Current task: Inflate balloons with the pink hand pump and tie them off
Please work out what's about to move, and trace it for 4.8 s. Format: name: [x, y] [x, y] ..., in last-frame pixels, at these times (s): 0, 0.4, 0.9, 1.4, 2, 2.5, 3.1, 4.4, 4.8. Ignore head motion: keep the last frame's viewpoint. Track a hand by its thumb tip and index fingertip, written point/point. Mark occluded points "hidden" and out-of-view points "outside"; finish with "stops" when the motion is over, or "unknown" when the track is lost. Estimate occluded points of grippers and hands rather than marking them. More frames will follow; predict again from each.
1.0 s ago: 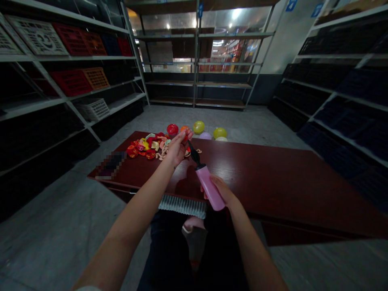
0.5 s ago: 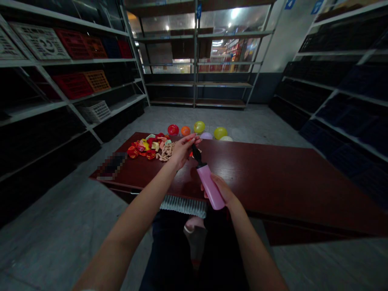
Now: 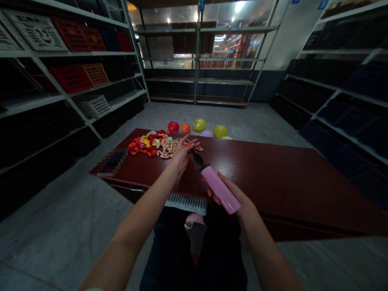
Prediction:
pink hand pump: [215, 184] [214, 187] [210, 196] [204, 194] [196, 174] [205, 163] [211, 163] [194, 163] [194, 166]
orange balloon with cartoon print: [190, 145] [189, 152] [187, 156] [178, 162] [164, 153] [138, 125] [171, 137] [143, 137] [144, 139]
left hand: [195, 145]/[188, 135] [195, 152]/[189, 145] [191, 157]/[194, 155] [177, 146]/[190, 153] [174, 139]/[181, 149] [151, 128]/[156, 135] [185, 139]/[188, 148] [163, 134]/[165, 147] [162, 135]/[164, 147]
right hand: [217, 173]/[203, 181] [216, 176]/[203, 184] [212, 184]/[205, 196] [202, 199]/[199, 189] [196, 185]/[197, 169] [214, 170]/[216, 160] [218, 169]/[222, 161] [204, 174]/[211, 164] [202, 178]/[210, 169]

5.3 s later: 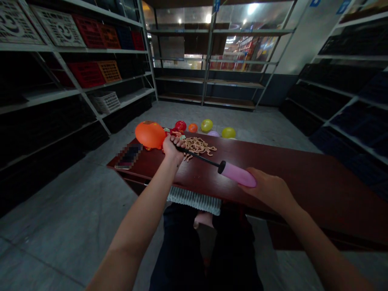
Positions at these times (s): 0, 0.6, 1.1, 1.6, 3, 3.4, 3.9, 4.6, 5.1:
pink hand pump: [230, 171] [215, 163] [218, 167] [231, 171] [224, 171] [210, 161] [225, 175] [219, 162] [225, 168]
orange balloon with cartoon print: [150, 135] [165, 145] [163, 142] [149, 141] [144, 137] [160, 135] [151, 133] [163, 138] [159, 136]
left hand: [171, 133]/[171, 141] [188, 141]/[188, 149] [184, 139]/[185, 148] [171, 135]/[175, 144] [170, 131]/[174, 143] [186, 134]/[187, 144] [174, 133]/[174, 141] [192, 132]/[196, 146] [182, 136]/[183, 143]
right hand: [242, 183]/[245, 174] [225, 173]/[230, 164] [220, 173]/[221, 164] [230, 177]/[233, 168] [220, 177]/[225, 168] [208, 168]/[212, 156] [226, 182]/[226, 169] [215, 168]/[217, 156] [226, 174]/[229, 162]

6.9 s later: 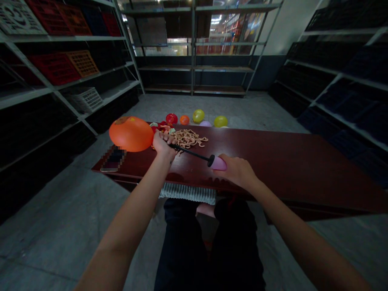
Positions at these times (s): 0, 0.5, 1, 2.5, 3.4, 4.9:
pink hand pump: [217, 163] [208, 155] [216, 159] [223, 161] [211, 154] [213, 154]
orange balloon with cartoon print: [131, 134] [152, 136] [138, 131] [135, 123] [156, 133] [164, 133]
left hand: [158, 128]/[162, 138] [182, 131]/[184, 142] [167, 131]/[165, 137] [163, 124]/[164, 133] [183, 130]/[184, 139] [186, 131]/[191, 141]
right hand: [213, 170]/[218, 160] [206, 161]/[213, 154] [216, 165]/[221, 156] [221, 169]/[226, 158] [211, 159]/[217, 152] [214, 156]/[216, 149]

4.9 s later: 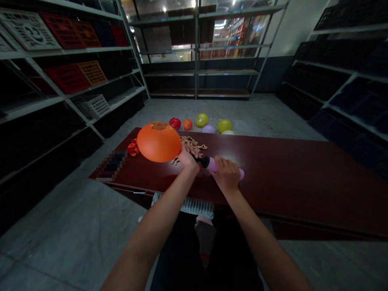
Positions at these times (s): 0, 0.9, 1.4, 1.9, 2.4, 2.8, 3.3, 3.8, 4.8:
orange balloon with cartoon print: [159, 142] [134, 146] [154, 141] [113, 137] [156, 144] [142, 148] [112, 144] [152, 141] [105, 150]
left hand: [183, 140]/[187, 151] [165, 141]/[167, 150] [181, 141]/[184, 151] [146, 136]/[148, 144] [183, 140]/[189, 152] [172, 143]/[174, 152] [145, 139]/[147, 149] [181, 138]/[187, 151] [142, 141]/[145, 151]

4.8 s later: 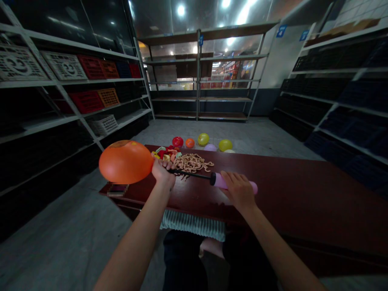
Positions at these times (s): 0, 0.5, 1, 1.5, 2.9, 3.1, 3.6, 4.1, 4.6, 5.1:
pink hand pump: [218, 180] [220, 178] [222, 193] [222, 188] [216, 183] [221, 182] [214, 181] [217, 181] [217, 181] [230, 189]
orange balloon with cartoon print: [126, 162] [154, 153] [143, 160] [153, 159] [156, 168] [164, 166] [137, 151] [145, 158] [161, 160] [136, 159]
left hand: [158, 156]/[161, 165] [186, 149]/[193, 164] [173, 159]/[174, 168] [180, 159]/[181, 167] [185, 162]/[190, 172] [194, 161]/[198, 170] [166, 152]/[168, 160] [173, 157]/[177, 165] [187, 160]/[192, 170] [170, 157]/[171, 166]
right hand: [222, 183]/[220, 173] [219, 180]/[221, 170] [226, 199]/[227, 190] [224, 196]/[227, 188] [220, 189]/[224, 180] [222, 187]/[226, 179] [219, 189]/[221, 179] [221, 188]/[224, 178] [220, 188]/[224, 179] [238, 192]/[241, 184]

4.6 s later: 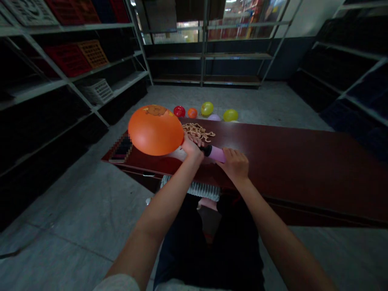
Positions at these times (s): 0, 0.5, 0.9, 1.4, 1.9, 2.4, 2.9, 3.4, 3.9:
pink hand pump: [215, 153] [227, 160] [220, 155] [215, 159] [233, 165] [218, 151] [234, 161] [223, 155] [213, 157]
orange balloon with cartoon print: [156, 130] [128, 129] [129, 124] [142, 132] [132, 128] [138, 123] [135, 124] [142, 135] [143, 136]
left hand: [185, 131]/[189, 141] [165, 127]/[167, 137] [170, 122]/[177, 136] [178, 131]/[179, 141] [168, 128]/[171, 137] [183, 120]/[191, 135] [174, 125]/[175, 134] [178, 131]/[182, 142] [178, 135]/[179, 144]
right hand: [218, 159]/[222, 151] [234, 164]/[239, 156] [223, 162]/[230, 156] [220, 166]/[228, 162] [237, 169]/[243, 163] [216, 157]/[227, 153] [235, 166]/[244, 161] [225, 162]/[232, 155] [217, 163]/[224, 157]

